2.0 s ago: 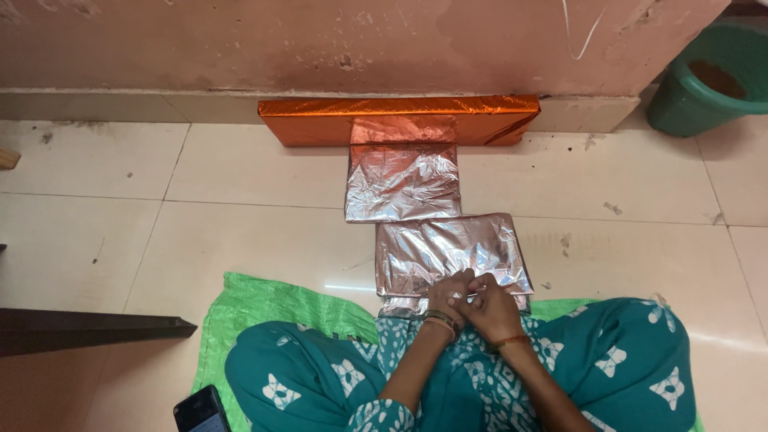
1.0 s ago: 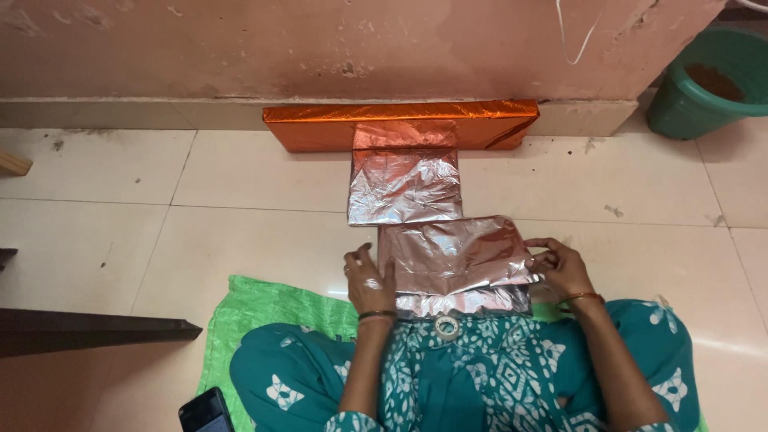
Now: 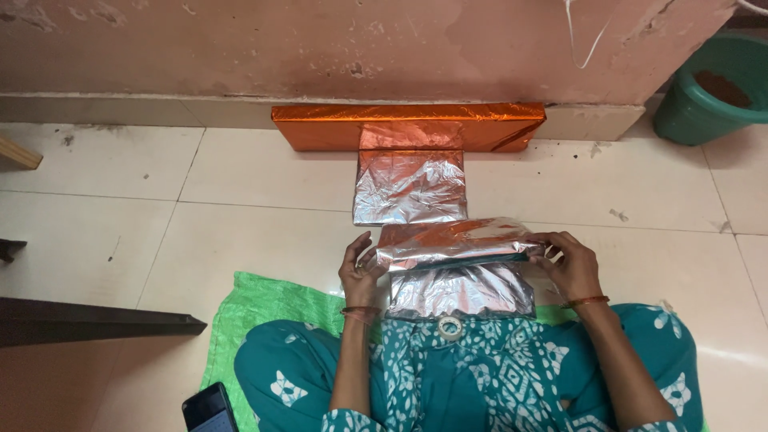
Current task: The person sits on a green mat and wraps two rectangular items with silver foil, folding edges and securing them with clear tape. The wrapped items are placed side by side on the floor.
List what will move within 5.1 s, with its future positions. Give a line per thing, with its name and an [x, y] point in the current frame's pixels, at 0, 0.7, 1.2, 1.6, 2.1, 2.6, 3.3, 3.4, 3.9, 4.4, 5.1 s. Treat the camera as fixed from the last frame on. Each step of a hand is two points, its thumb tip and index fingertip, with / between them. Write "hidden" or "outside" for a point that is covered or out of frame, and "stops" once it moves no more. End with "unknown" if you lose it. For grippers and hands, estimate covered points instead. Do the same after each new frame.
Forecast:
silver foil parcel with green and brown contents: [458, 266] [462, 268] [457, 222] [454, 226] [449, 225] [451, 227] [455, 221] [457, 223] [459, 256] [459, 247] [458, 244]
left hand: [388, 267]/[370, 235] [407, 266]/[396, 234] [390, 175]/[383, 173] [402, 178]/[381, 169] [397, 193]/[379, 181] [402, 220]/[376, 225] [402, 244]/[382, 251] [402, 249]/[383, 254] [414, 285]/[391, 279] [460, 277]/[443, 241] [484, 238]/[478, 212]
right hand: [533, 260]/[534, 237] [554, 225]/[549, 218] [515, 170]/[534, 141] [496, 180]/[517, 160] [489, 178]/[490, 166] [500, 192]/[519, 198] [517, 257]/[518, 269] [523, 263]/[521, 271] [525, 297]/[539, 294] [465, 262]/[470, 231] [499, 218]/[523, 203]

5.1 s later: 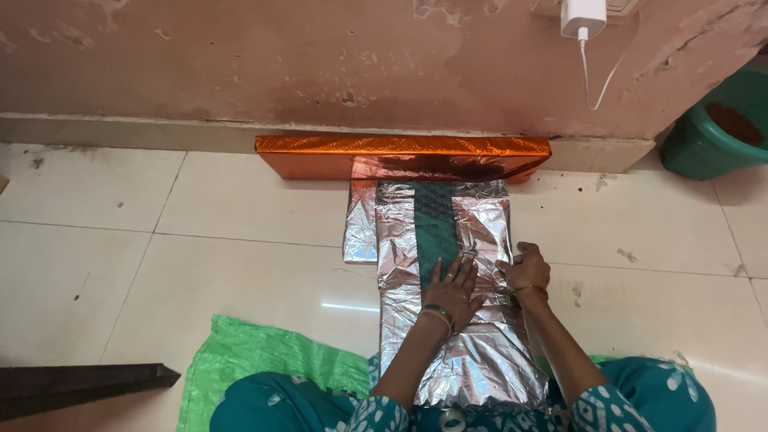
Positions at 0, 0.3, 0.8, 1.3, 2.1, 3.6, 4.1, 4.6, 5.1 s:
left hand: [482, 292]/[474, 261] [475, 274]/[473, 246] [475, 270]/[473, 239] [475, 266]/[475, 235] [475, 257]/[472, 226] [421, 235]/[426, 218] [400, 254]/[400, 240] [389, 233]/[379, 231] [381, 211]/[369, 216]
right hand: [497, 264]/[522, 248] [496, 249]/[513, 239] [494, 226]/[505, 218] [496, 218]/[504, 205] [497, 227]/[510, 219] [455, 234]/[457, 213] [417, 248]/[457, 213] stops

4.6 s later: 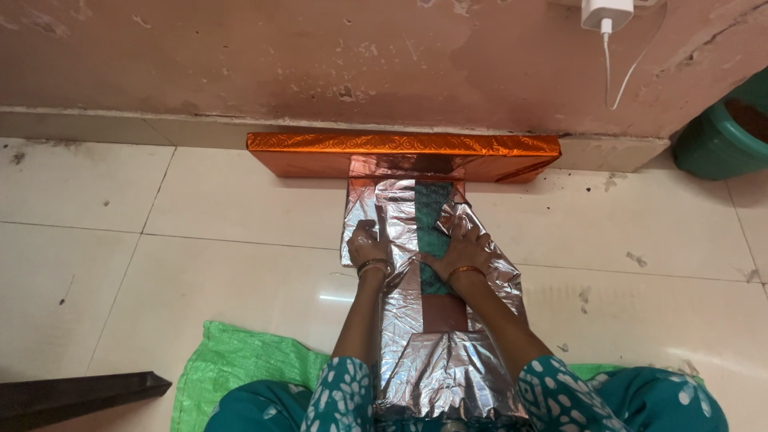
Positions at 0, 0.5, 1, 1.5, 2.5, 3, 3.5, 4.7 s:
left hand: [388, 239]/[378, 237] [380, 216]/[367, 220] [377, 194]/[370, 204] [390, 215]/[371, 207] [404, 226]/[405, 224] [396, 195]/[381, 197] [391, 175]/[386, 169] [416, 241]/[413, 212]

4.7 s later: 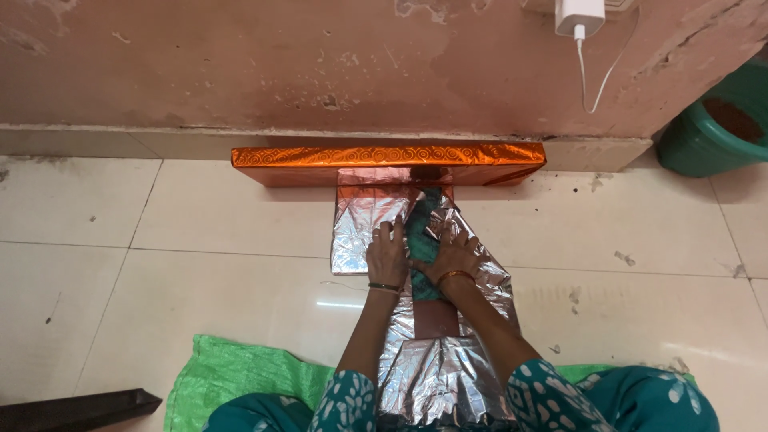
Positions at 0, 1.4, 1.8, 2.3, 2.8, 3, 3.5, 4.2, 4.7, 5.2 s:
silver foil parcel with green and brown contents: [444, 312] [443, 316] [445, 315] [444, 315] [450, 339] [459, 360] [454, 393] stops
left hand: [406, 247]/[403, 218] [424, 260]/[437, 235] [425, 247]/[430, 246] [415, 245]/[404, 207] [422, 262]/[417, 251] [417, 302]/[423, 299] [428, 392]/[429, 391] [428, 409]/[433, 402] [412, 396]/[421, 379] [425, 400]/[431, 386]
right hand: [410, 266]/[449, 225] [445, 232]/[463, 233] [447, 242]/[475, 226] [449, 232]/[461, 230] [471, 263]/[482, 256] [498, 306]/[495, 296] [495, 405]/[493, 398] [495, 406]/[495, 395] [499, 388]/[499, 377] [495, 386]/[496, 379]

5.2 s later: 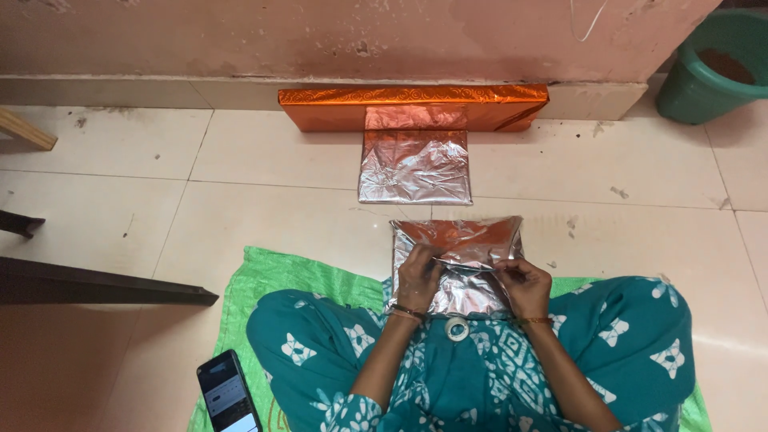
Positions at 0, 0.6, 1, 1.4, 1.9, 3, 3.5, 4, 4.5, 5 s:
silver foil parcel with green and brown contents: [460, 265] [459, 266] [459, 264] [458, 258] [454, 239] stops
left hand: [439, 264]/[445, 249] [435, 265]/[442, 257] [441, 281]/[446, 277] [437, 276]/[444, 266] [431, 249]/[437, 242] [436, 255]/[440, 246] [444, 250]/[424, 229] [437, 256]/[430, 243] [437, 256]/[432, 242] [454, 272]/[473, 246]
right hand: [498, 269]/[500, 263] [504, 267]/[506, 261] [504, 285]/[500, 280] [476, 312]/[474, 279] [465, 274]/[476, 242] [485, 257]/[482, 251] [486, 254]/[483, 247] [486, 261]/[483, 251] [492, 269]/[481, 262] [492, 281]/[479, 271]

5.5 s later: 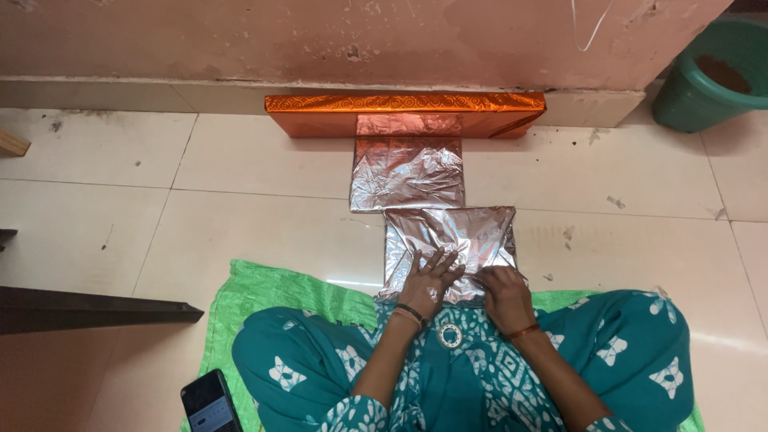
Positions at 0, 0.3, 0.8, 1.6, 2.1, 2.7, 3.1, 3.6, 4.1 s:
left hand: [441, 286]/[463, 268] [450, 288]/[460, 274] [450, 290]/[458, 271] [449, 292]/[458, 275] [444, 285]/[459, 272] [451, 286]/[459, 275] [461, 282]/[464, 260] [469, 294]/[471, 261] [463, 299]/[472, 285]
right hand: [489, 290]/[478, 276] [450, 287]/[445, 273] [438, 299]/[436, 276] [435, 292]/[434, 284] [460, 288]/[459, 283] [477, 273]/[481, 270] [476, 276]/[486, 265] [488, 278]/[494, 262] [471, 257]/[471, 255]

